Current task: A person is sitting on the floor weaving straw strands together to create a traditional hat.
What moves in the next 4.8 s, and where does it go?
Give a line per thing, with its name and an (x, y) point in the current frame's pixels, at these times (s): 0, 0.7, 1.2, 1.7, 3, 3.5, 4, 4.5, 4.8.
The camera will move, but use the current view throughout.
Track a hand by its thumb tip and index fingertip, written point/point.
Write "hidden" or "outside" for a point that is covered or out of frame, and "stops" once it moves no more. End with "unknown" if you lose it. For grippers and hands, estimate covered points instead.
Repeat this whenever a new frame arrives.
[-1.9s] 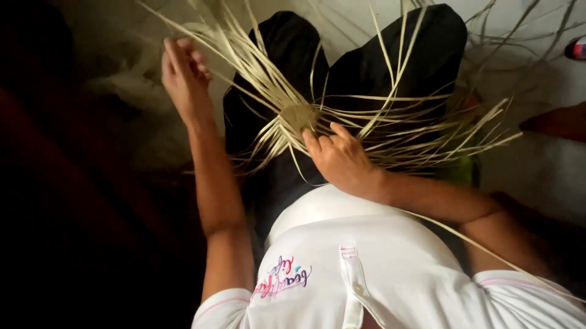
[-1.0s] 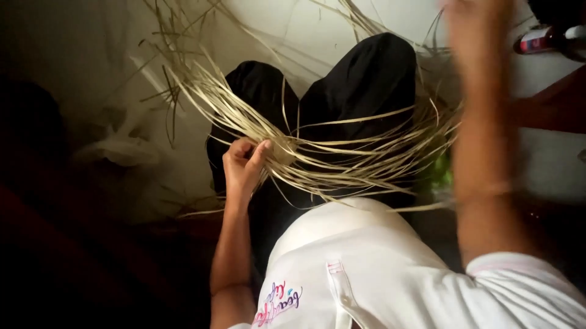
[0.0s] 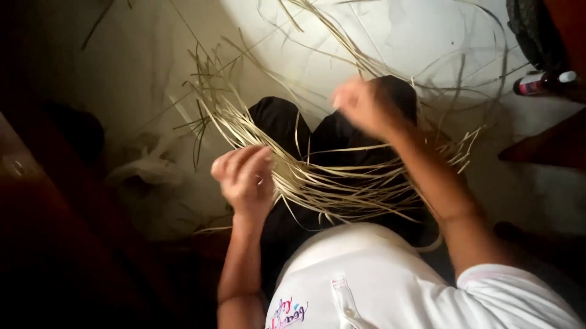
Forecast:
single straw strand: (316, 123) (275, 145) (263, 143) (304, 193) (271, 170) (276, 158) (301, 136) hidden hidden
left hand: (276, 156)/(271, 149) (160, 163)/(161, 150) (75, 273)/(54, 252) (67, 237)/(73, 237) (222, 163)/(212, 154) (271, 169)/(272, 165) (274, 173)/(277, 174) stops
right hand: (340, 101)/(341, 100) (383, 128)/(378, 123) (462, 54)/(455, 45) (478, 66)/(471, 64) (287, 167)/(292, 167) (282, 153)/(286, 151) unknown

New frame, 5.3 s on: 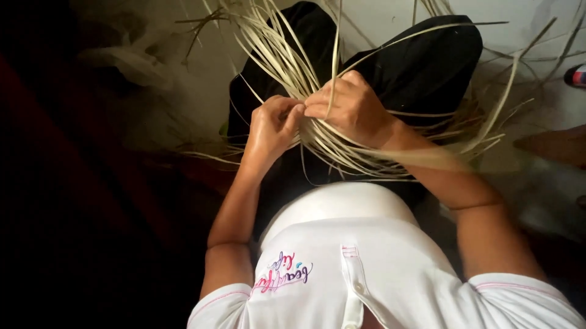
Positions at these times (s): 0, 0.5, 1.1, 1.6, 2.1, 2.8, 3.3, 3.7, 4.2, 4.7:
partly woven straw hat: (311, 122) (312, 123) (316, 123) (315, 124) (317, 125) (317, 124) (325, 120) (324, 124) (327, 122) (331, 116)
single straw strand: hidden hidden hidden hidden hidden hidden hidden hidden outside (394, 38)
left hand: (299, 110)/(304, 108) (298, 112)/(302, 104) (305, 115)/(303, 113) (313, 112)/(307, 117) (262, 49)/(263, 62) (310, 110)/(302, 119) (316, 104)/(303, 116) (317, 110)/(304, 117) (321, 110)/(302, 120) (312, 76)/(306, 78)
right hand: (308, 107)/(308, 110) (311, 102)/(311, 98) (319, 107)/(328, 101) (318, 129)/(332, 132) (317, 160)/(337, 157) (416, 162)/(425, 156) (453, 9)/(457, 1) outside outside (407, 28)/(426, 21)

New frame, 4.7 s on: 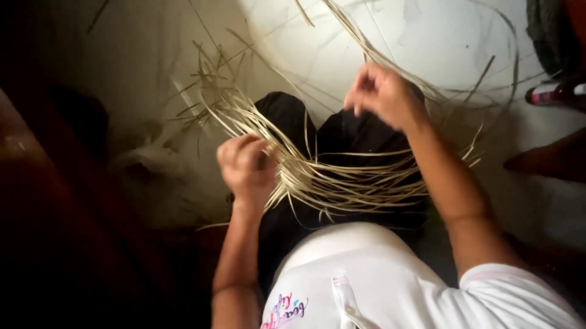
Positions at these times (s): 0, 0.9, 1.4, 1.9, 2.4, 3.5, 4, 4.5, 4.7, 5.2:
single straw strand: (339, 105) (284, 126) (255, 159) (268, 243) (351, 102) (276, 137) (289, 190) (276, 157) (278, 157) (289, 151)
left hand: (277, 145)/(271, 147) (198, 143)/(206, 133) (75, 263)/(65, 235) (159, 176)/(155, 168) (307, 130)/(321, 130) (226, 171)/(227, 162) (189, 192)/(179, 186) (263, 159)/(259, 148) (267, 159)/(263, 150) (278, 162)/(280, 159)
right hand: (347, 97)/(358, 91) (370, 116)/(368, 113) (494, 41)/(487, 40) (405, 73)/(409, 62) (316, 124)/(310, 125) (332, 116)/(320, 111) (326, 164)/(328, 173) (292, 157)/(289, 152) (291, 152)/(291, 149) (298, 141)/(305, 138)

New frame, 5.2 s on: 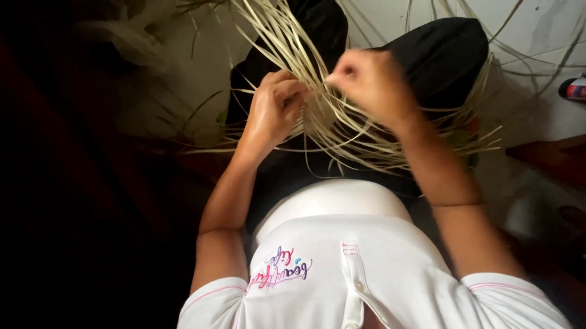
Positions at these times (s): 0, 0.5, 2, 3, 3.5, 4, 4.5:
partly woven straw hat: (317, 108) (316, 111) (323, 118) (325, 123) (326, 123) (307, 32) (319, 59)
single straw strand: (320, 88) (352, 81) hidden hidden hidden hidden hidden
left hand: (305, 99)/(309, 95) (304, 107)/(304, 106) (313, 110)/(313, 106) (316, 112)/(315, 116) (323, 112)/(315, 117) (291, 36)/(295, 40) (299, 62)/(297, 64)
right hand: (333, 77)/(343, 75) (350, 64)/(359, 65) (317, 89)/(316, 96) (332, 102)/(339, 107) (313, 135)/(327, 136) (496, 76)/(498, 63) (348, 80)/(368, 24)

